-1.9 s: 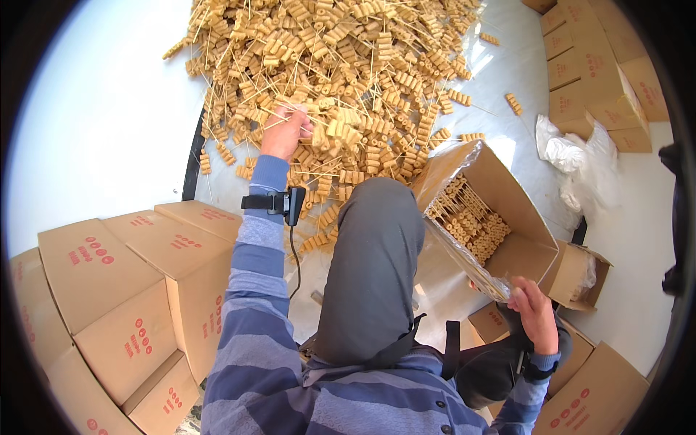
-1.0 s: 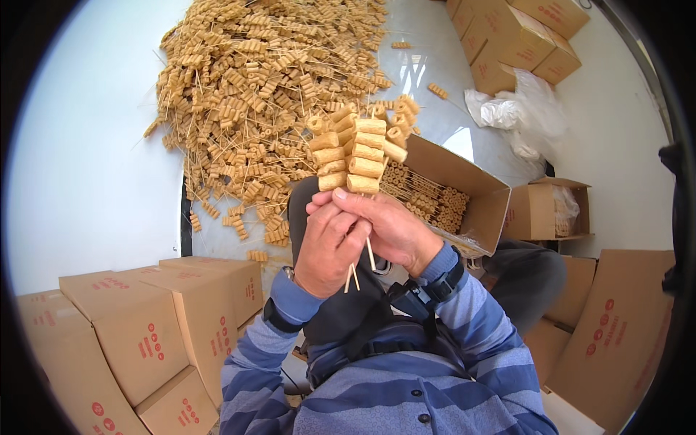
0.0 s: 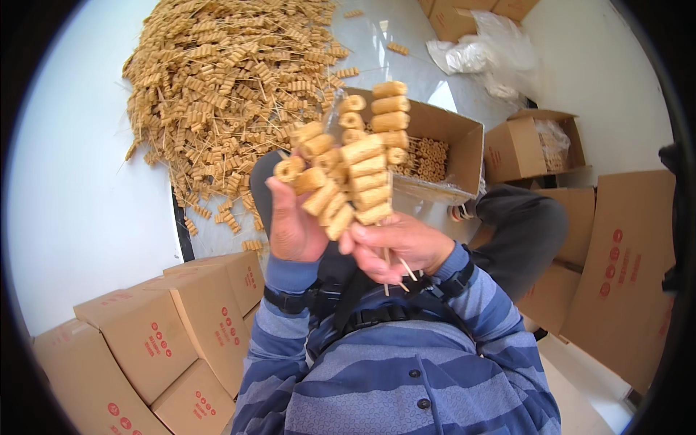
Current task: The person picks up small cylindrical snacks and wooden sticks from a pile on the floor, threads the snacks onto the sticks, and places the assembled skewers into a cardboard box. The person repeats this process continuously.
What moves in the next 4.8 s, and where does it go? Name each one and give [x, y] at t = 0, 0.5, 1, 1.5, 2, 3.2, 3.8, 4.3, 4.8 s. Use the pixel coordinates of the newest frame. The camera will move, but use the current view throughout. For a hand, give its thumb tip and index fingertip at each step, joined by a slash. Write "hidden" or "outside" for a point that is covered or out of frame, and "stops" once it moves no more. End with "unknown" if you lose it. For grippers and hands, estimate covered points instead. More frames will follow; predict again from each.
bunch of snack skewers: [353, 163] [350, 176] [362, 165] [363, 169] [357, 186] [355, 163] [361, 185] [393, 213] [377, 199]
left hand: [260, 184]/[310, 144] [249, 197]/[293, 151] [283, 178]/[305, 160] [290, 183]/[307, 162] [280, 180]/[313, 152] [276, 175]/[321, 158] [308, 207]/[339, 179] [334, 245]/[346, 201] [315, 226]/[317, 169]
right hand: [354, 226]/[341, 251] [337, 242]/[327, 255] [350, 227]/[340, 232] [357, 233]/[342, 239] [361, 269]/[349, 279] [398, 210]/[384, 211] [382, 231]/[381, 246] [425, 256]/[410, 268] [417, 258]/[403, 276]

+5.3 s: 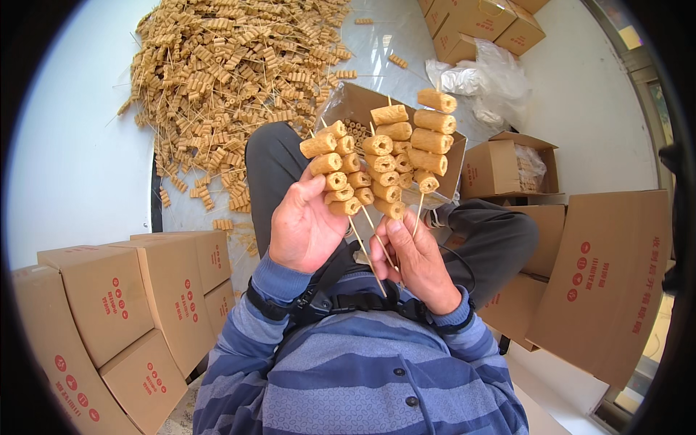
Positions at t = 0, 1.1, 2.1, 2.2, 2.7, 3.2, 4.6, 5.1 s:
bunch of snack skewers: [375, 161] [363, 161] [343, 152] [340, 155] [329, 168] [327, 165] [328, 185] [339, 187]
left hand: [312, 176]/[341, 148] [298, 169]/[343, 152] [276, 157]/[316, 137] [287, 158]/[324, 137] [283, 161]/[332, 138] [264, 163]/[323, 134] [289, 175]/[351, 152] [310, 179]/[355, 158]
right hand: [391, 219]/[379, 236] [376, 212]/[361, 224] [386, 202]/[366, 208] [378, 210]/[358, 219] [370, 218]/[353, 225] [373, 214]/[365, 235] [397, 157]/[385, 167] [376, 149]/[373, 161]

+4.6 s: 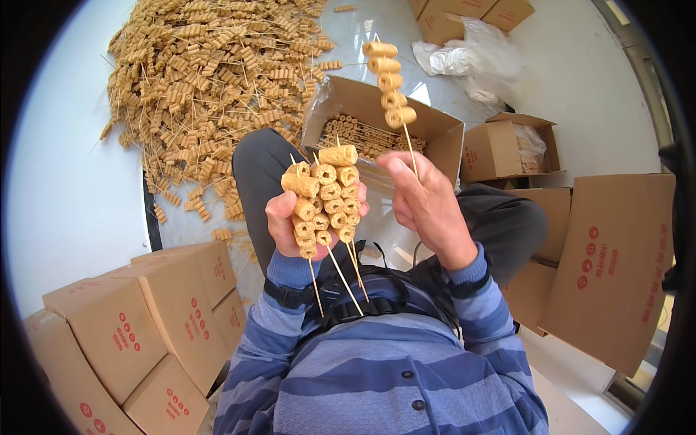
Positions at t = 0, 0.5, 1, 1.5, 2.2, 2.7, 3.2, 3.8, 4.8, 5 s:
bunch of snack skewers: [323, 198] [335, 199] [293, 183] [305, 179] [331, 172] [340, 171] [349, 153] [420, 94] [391, 123] [400, 131]
left hand: [279, 194]/[344, 157] [302, 196]/[349, 162] [230, 180]/[301, 127] [243, 177]/[313, 129] [312, 171]/[325, 133] [318, 194]/[338, 142] [338, 185]/[335, 141] [423, 114]/[419, 68] [377, 140]/[401, 109] [390, 150]/[409, 119]
right hand: [396, 161]/[383, 171] [372, 154]/[369, 166] [387, 198]/[377, 215] [373, 222]/[369, 244] [309, 233]/[340, 142] [336, 212]/[345, 152] [342, 199]/[354, 138] [426, 175]/[431, 157] [387, 164]/[378, 157] [385, 169]/[376, 164]

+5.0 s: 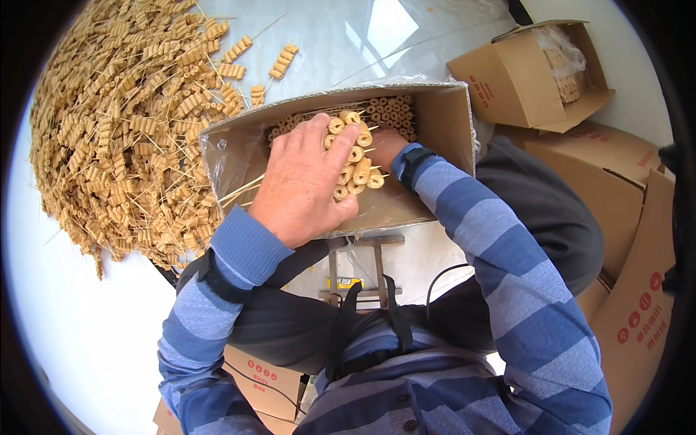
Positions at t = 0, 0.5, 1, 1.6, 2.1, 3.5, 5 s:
bunch of snack skewers: [348, 154] [361, 134] [359, 132] [359, 135] [357, 135] [355, 132] hidden
left hand: [345, 194]/[355, 125] [356, 163]/[375, 114] [354, 155]/[371, 115] [352, 159]/[365, 117] [352, 152]/[366, 110] [333, 126]/[337, 112] [293, 281]/[291, 278]
right hand: [367, 154]/[355, 147] [361, 155]/[358, 152] [366, 159]/[359, 151] [377, 171]/[374, 165] [377, 169]/[375, 161] [363, 118]/[376, 113] [348, 200]/[351, 186]

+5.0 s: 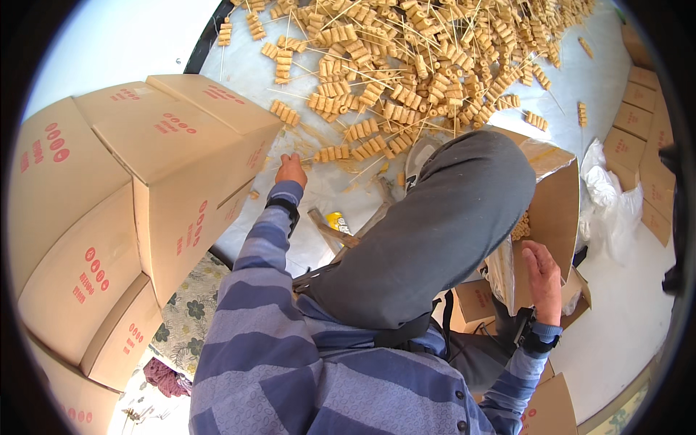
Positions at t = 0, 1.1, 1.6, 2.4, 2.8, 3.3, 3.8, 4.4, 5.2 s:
bunch of snack skewers: [329, 153] [289, 110] [374, 88] [570, 114] [546, 86] [426, 68] [549, 104] [663, 227] [576, 288]
left hand: [298, 168]/[298, 163] [319, 128]/[320, 136] [385, 169]/[395, 173] [292, 93]/[297, 74] [308, 104]/[305, 104] [395, 148]/[400, 163] [442, 192]/[448, 192] [380, 164]/[374, 165] [493, 308]/[497, 306]
right hand: [529, 252]/[528, 245] [527, 263]/[526, 257] [471, 207]/[479, 166] [524, 176]/[480, 158] [495, 152]/[452, 137] [439, 137]/[407, 135] [497, 159]/[466, 158] [639, 251]/[631, 232] [518, 328]/[494, 314]

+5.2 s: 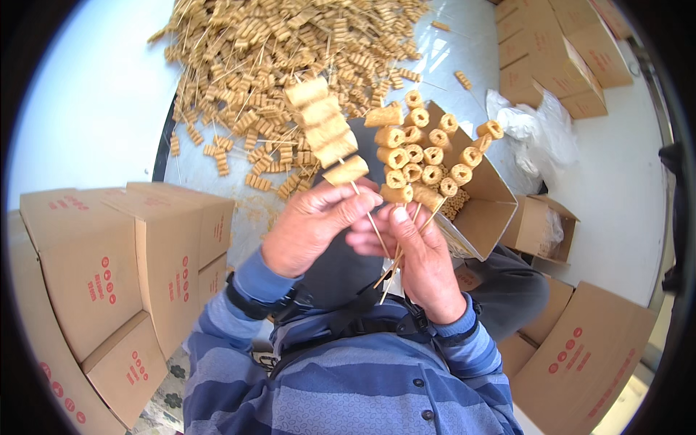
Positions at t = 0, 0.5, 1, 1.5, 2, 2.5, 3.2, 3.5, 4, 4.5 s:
bunch of snack skewers: [424, 150] [465, 198] [451, 201] [439, 204] [431, 204] [433, 204] [430, 207] [426, 202] [421, 213] [410, 211]
left hand: [361, 201]/[375, 205] [407, 179]/[413, 149] [402, 177]/[425, 159] [401, 182]/[431, 163] [379, 174]/[424, 158] [379, 174]/[426, 165] [384, 181]/[428, 181] [383, 181]/[421, 158] [362, 185]/[435, 179] [379, 199]/[428, 174]
right hand: [402, 209]/[378, 213] [432, 247]/[418, 248] [440, 250]/[418, 253] [430, 256]/[405, 264] [439, 262]/[407, 274] [427, 261]/[395, 264] [444, 252]/[413, 260] [436, 249]/[413, 246] [437, 260]/[405, 268] [411, 261]/[417, 247]

